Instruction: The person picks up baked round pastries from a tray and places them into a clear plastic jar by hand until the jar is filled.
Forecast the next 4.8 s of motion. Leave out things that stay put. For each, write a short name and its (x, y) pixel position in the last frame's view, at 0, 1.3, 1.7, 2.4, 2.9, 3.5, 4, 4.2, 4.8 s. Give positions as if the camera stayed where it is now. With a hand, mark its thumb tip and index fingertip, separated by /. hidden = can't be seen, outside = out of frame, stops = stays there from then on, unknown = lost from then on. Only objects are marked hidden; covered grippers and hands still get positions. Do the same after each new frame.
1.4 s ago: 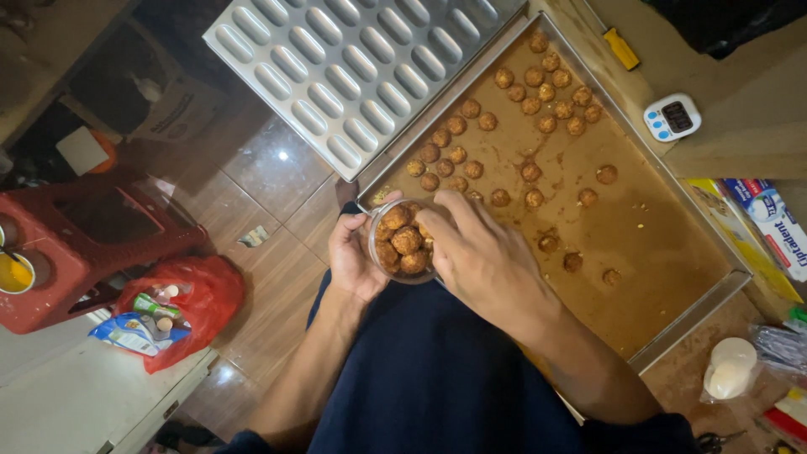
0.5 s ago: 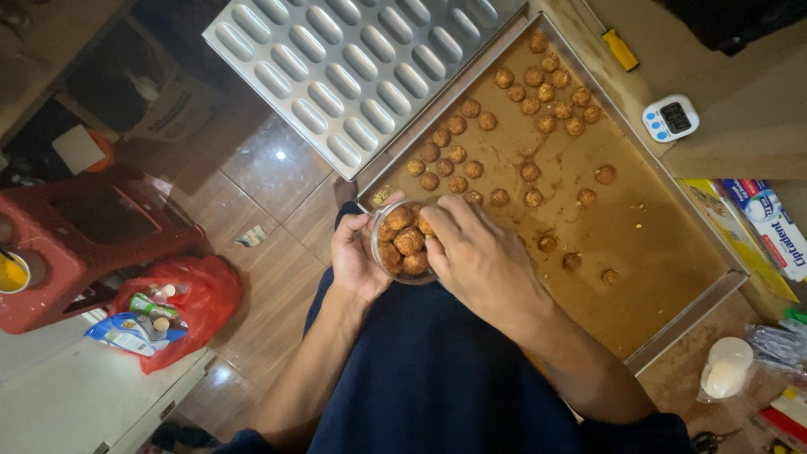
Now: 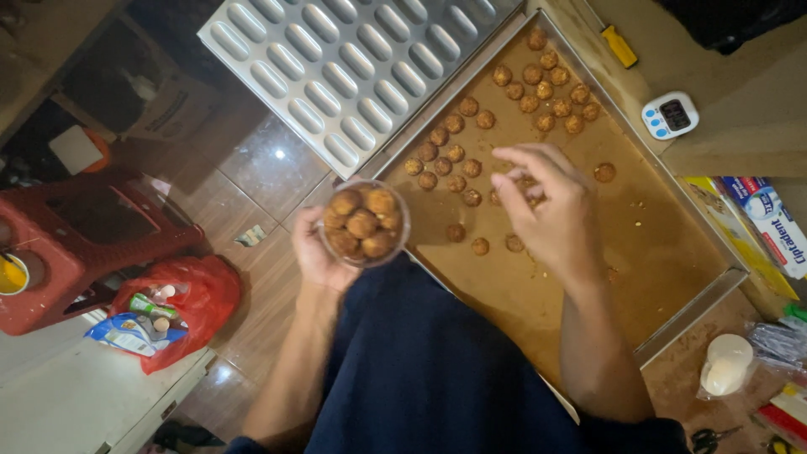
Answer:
clear plastic jar: (366, 223) (340, 220) (342, 220) (343, 220) (343, 220) (384, 232) stops
round golden pastry: (380, 202) (353, 198) (356, 199) (358, 199) (358, 199) (400, 211) stops
round golden pastry: (426, 180) (426, 180) (426, 180) (424, 182) (417, 213) (412, 235) (392, 248) (391, 246) (391, 240)
left hand: (321, 205)/(365, 183) (295, 208)/(331, 184) (297, 207)/(333, 185) (299, 207)/(335, 186) (300, 207)/(337, 186) (331, 210)/(372, 183) (336, 212)/(375, 184) stops
right hand: (490, 181)/(487, 158) (421, 191)/(429, 163) (422, 193)/(430, 166) (425, 196)/(429, 175) (420, 222)/(421, 208) (424, 251)/(433, 214) (403, 261)/(420, 228) (402, 261)/(422, 230) (400, 253)/(419, 233)

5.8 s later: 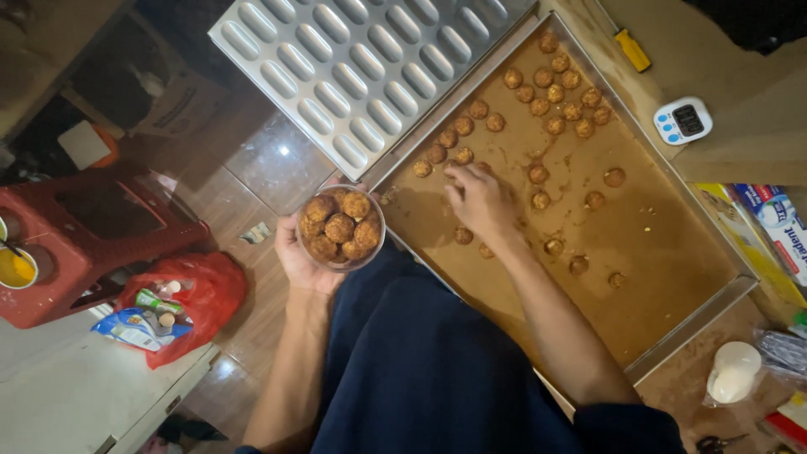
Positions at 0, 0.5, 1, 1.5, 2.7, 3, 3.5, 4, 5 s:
clear plastic jar: (342, 228) (342, 228) (349, 229) (353, 228) (357, 226) stops
round golden pastry: (356, 206) (357, 207) (364, 207) (368, 206) (372, 204) (371, 205) (367, 204) (370, 203) (374, 202)
round golden pastry: (366, 233) (367, 236) (374, 236) (378, 235) (382, 235) (379, 234) (377, 233) (378, 232) (383, 231)
right hand: (449, 185)/(447, 170) (476, 176)/(474, 160) (459, 196)/(468, 174) (456, 196)/(468, 173) (446, 210)/(454, 188) (447, 190)/(457, 163) (444, 180)/(454, 149) (443, 181)/(452, 156) (441, 182)/(451, 160)

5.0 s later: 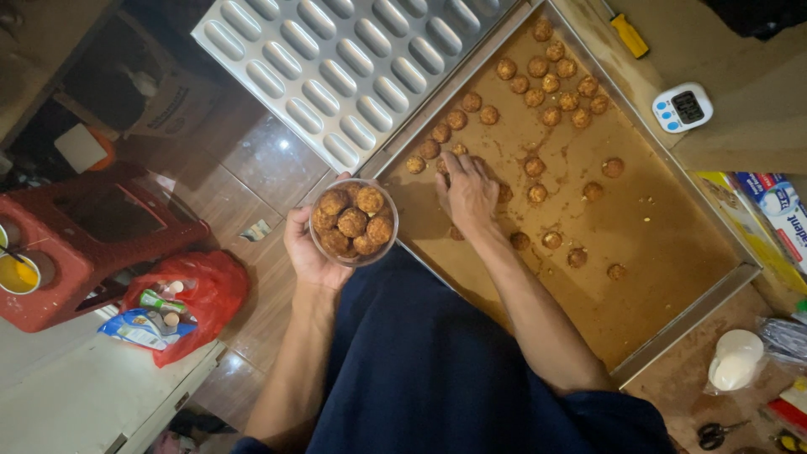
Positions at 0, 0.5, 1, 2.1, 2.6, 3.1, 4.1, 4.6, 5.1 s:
round golden pastry: (443, 165) (424, 199) (427, 188) (428, 191) (430, 191) (432, 191) (432, 193) (432, 193) (444, 189)
round yellowish pastry: (458, 150) (434, 170) stops
right hand: (439, 176)/(448, 153) (420, 198)/(423, 176) (432, 195)/(438, 182) (422, 198)/(435, 185) (424, 199)/(436, 185) (426, 198)/(436, 185) (427, 199)/(433, 183) (427, 202)/(436, 181) (443, 202)/(451, 177)

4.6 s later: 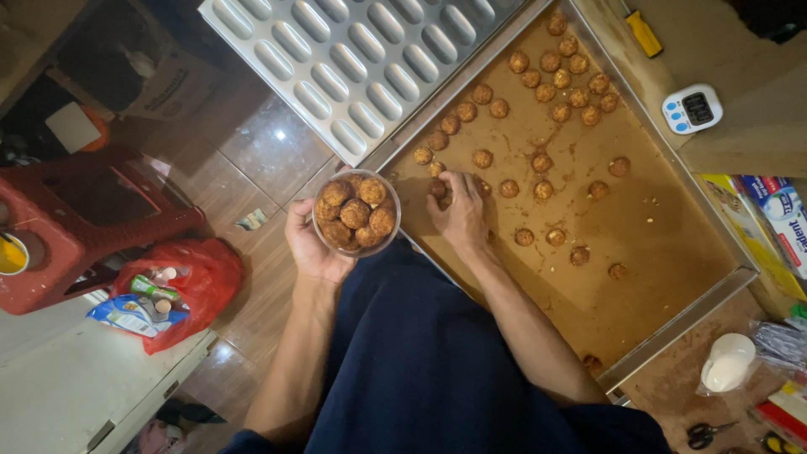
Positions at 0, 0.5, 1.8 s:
clear plastic jar: (357, 213) (370, 223) (420, 233)
round golden pastry: (372, 190) (388, 201) (444, 209)
round golden pastry: (381, 221) (395, 232) hidden
round golden pastry: (438, 188) (451, 184) (417, 233)
left hand: (309, 199)/(351, 170) (323, 199)/(367, 168) (376, 199)/(418, 179)
right hand: (432, 197)/(442, 176) (449, 197)/(458, 173) (428, 270)/(391, 256)

